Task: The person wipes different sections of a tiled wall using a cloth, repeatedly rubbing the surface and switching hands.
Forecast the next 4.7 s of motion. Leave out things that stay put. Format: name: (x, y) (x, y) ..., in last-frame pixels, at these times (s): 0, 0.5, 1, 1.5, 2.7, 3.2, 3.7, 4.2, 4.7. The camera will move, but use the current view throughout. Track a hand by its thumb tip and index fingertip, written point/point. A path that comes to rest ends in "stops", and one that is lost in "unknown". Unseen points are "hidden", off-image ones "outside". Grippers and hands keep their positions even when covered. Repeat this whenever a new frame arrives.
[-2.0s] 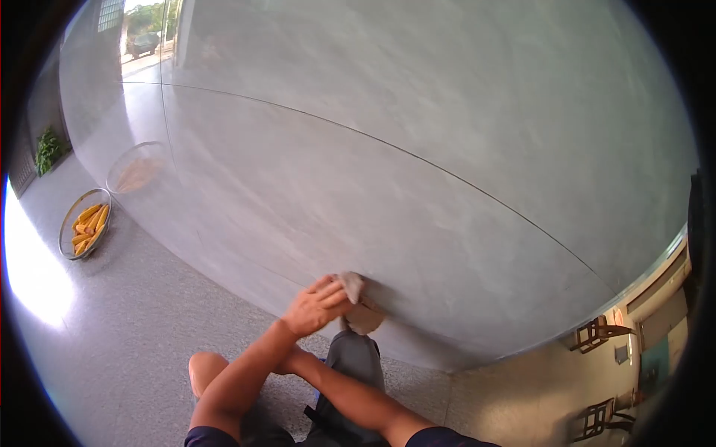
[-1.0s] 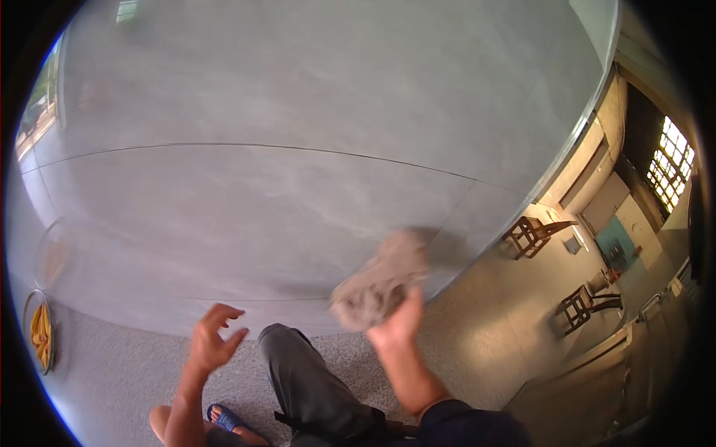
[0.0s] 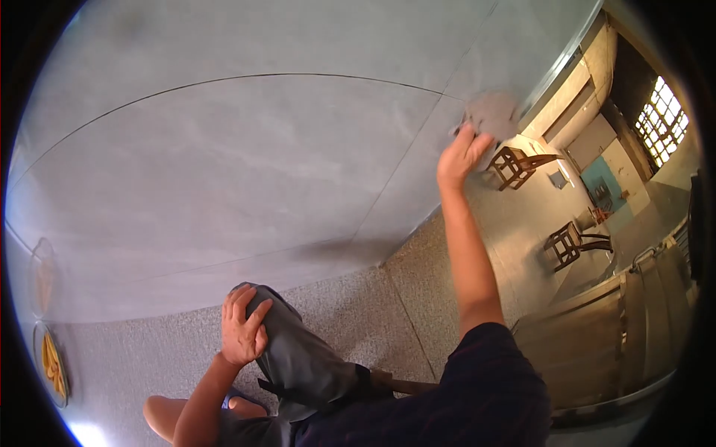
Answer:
brown cleaning cloth: (490, 118) (334, 259) (418, 214) (308, 266) (187, 282) (146, 305) (82, 272) (85, 280) (88, 241)
left hand: (265, 326)/(268, 303) (264, 327)/(265, 305) (261, 327)/(264, 304) (261, 327)/(263, 304) (141, 303)/(160, 279) (134, 304)/(138, 293) (74, 283)/(64, 266) (92, 260)/(81, 272) (126, 244)/(93, 238)
right hand: (460, 134)/(465, 133) (350, 243)/(353, 235) (405, 214)/(411, 215) (325, 257)/(321, 256) (186, 286)/(178, 298) (185, 296)/(183, 296) (186, 327)/(186, 325) (199, 342)/(196, 333) (194, 344)/(196, 334)

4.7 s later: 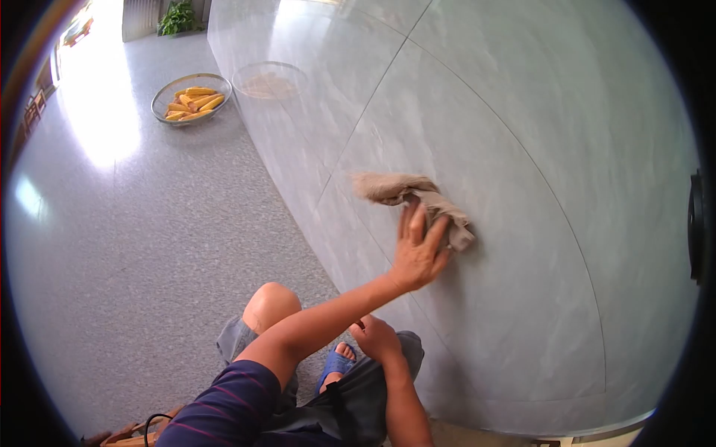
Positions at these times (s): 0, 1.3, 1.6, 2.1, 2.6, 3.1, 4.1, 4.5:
brown cleaning cloth: (423, 199) (380, 180) (456, 218) (383, 186) (403, 198) (456, 210) (441, 242) (412, 185)
left hand: (436, 244)/(436, 210) (402, 219)/(390, 187) (435, 255)/(447, 224) (406, 219)/(396, 189) (419, 233)/(412, 206) (448, 271)/(468, 255) (445, 260)/(457, 234) (433, 237)/(438, 213)

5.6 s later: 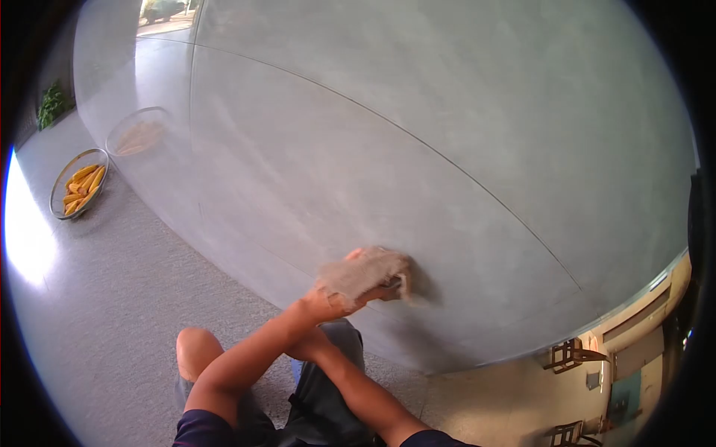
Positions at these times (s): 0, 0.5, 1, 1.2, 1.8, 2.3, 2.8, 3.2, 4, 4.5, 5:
brown cleaning cloth: (367, 275) (317, 207) (377, 292) (346, 305) (478, 337) (510, 264) (440, 291) (500, 211) (602, 232) (564, 288) (562, 303)
left hand: (374, 291)/(397, 274) (343, 262)/(353, 238) (352, 317)/(372, 286) (352, 324)/(358, 294) (370, 345)/(378, 310) (361, 344)/(368, 328) (342, 342)/(345, 329) (339, 347)/(344, 335) (325, 345)/(329, 332) (325, 349)/(329, 336) (324, 352)/(327, 337)
right hand: (275, 335)/(274, 325) (283, 341)/(282, 332) (328, 299)/(330, 284) (334, 311)/(329, 295) (479, 353)/(492, 327) (513, 265)/(534, 250) (433, 269)/(442, 269) (543, 236)/(542, 231) (583, 267)/(607, 252) (580, 268)/(606, 254) (564, 286)/(593, 275)

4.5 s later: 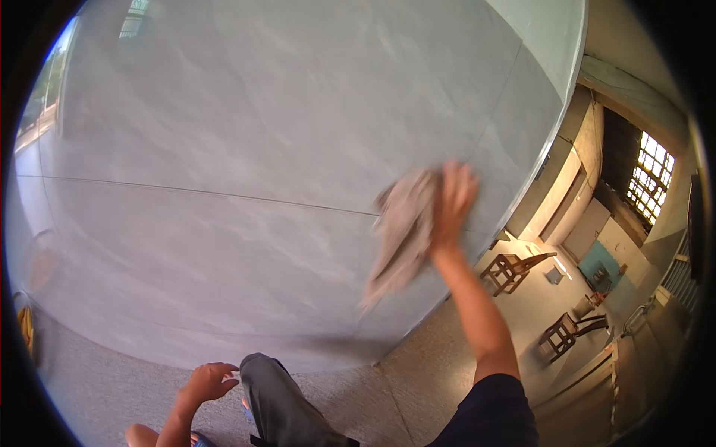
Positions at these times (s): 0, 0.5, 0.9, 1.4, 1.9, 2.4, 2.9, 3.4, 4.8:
brown cleaning cloth: (405, 229) (413, 244) (491, 150) (393, 227) (493, 102) (431, 84) (542, 125) (417, 50) (312, 212)
left hand: (238, 384)/(237, 372) (240, 387)/(237, 374) (243, 388)/(239, 377) (244, 393)/(238, 380) (244, 394)/(237, 379) (240, 397)/(233, 382) (243, 402)/(237, 388) (245, 395)/(236, 385) (250, 385)/(250, 373)
right hand: (414, 202)/(434, 174) (405, 227)/(434, 200) (485, 124)/(521, 112) (402, 205)/(426, 174) (481, 63)/(494, 53) (466, 83)/(472, 54) (543, 95)/(545, 91) (423, 49)/(427, 6) (303, 217)/(265, 205)

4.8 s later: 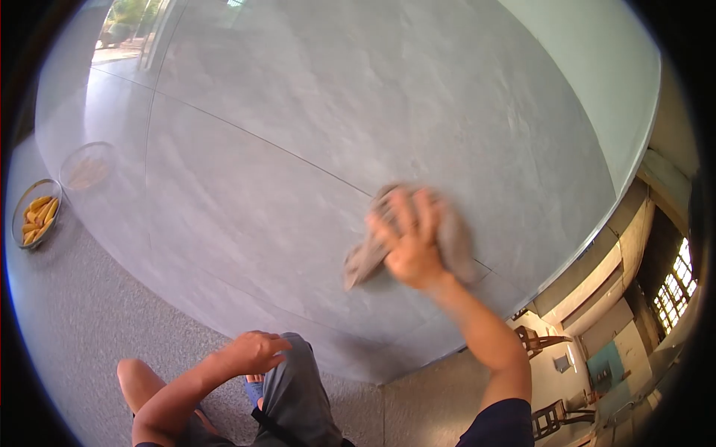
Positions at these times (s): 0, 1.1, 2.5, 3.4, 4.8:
brown cleaning cloth: (412, 229) (327, 162) (277, 68) (230, 85) (220, 7)
left hand: (282, 358)/(286, 348) (285, 359)/(285, 355) (278, 360)/(282, 355) (275, 353)/(281, 349) (266, 347)/(274, 342)
right hand: (401, 231)/(378, 210) (296, 192)/(278, 184) (245, 97)/(235, 72) (208, 99)/(196, 84) (200, 18)/(193, 5)

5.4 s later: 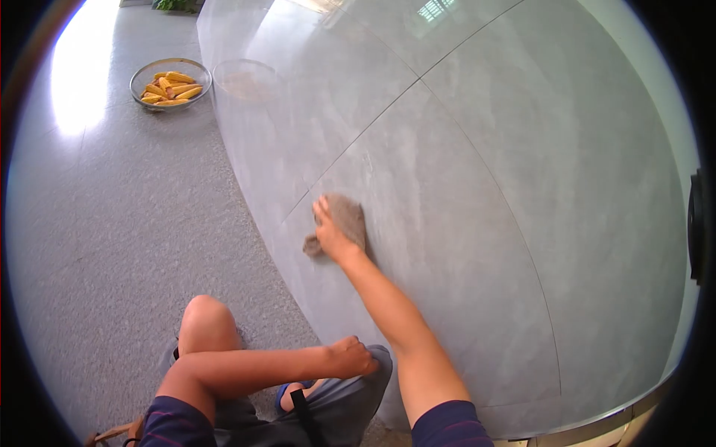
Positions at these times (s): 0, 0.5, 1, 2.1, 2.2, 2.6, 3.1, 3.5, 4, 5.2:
brown cleaning cloth: (343, 221) (392, 359) (396, 397) (367, 380) (351, 355) (315, 298) (354, 277) (354, 291) (345, 291) (316, 305)
left hand: (358, 366)/(363, 363) (353, 367)/(350, 367) (359, 406)/(356, 400) (356, 401)/(356, 395) (356, 401)/(357, 395) (360, 403)/(366, 394) (375, 314)/(389, 307) (348, 283)/(334, 283) (324, 256)/(320, 255) (323, 310)/(319, 305)
right hand: (321, 234)/(321, 227) (369, 362)/(378, 363) (380, 399)/(383, 399) (353, 383)/(355, 380) (337, 356)/(338, 355) (327, 281)/(321, 279) (374, 286)/(343, 272) (387, 294)/(368, 258) (381, 290)/(366, 277) (303, 323)/(298, 312)

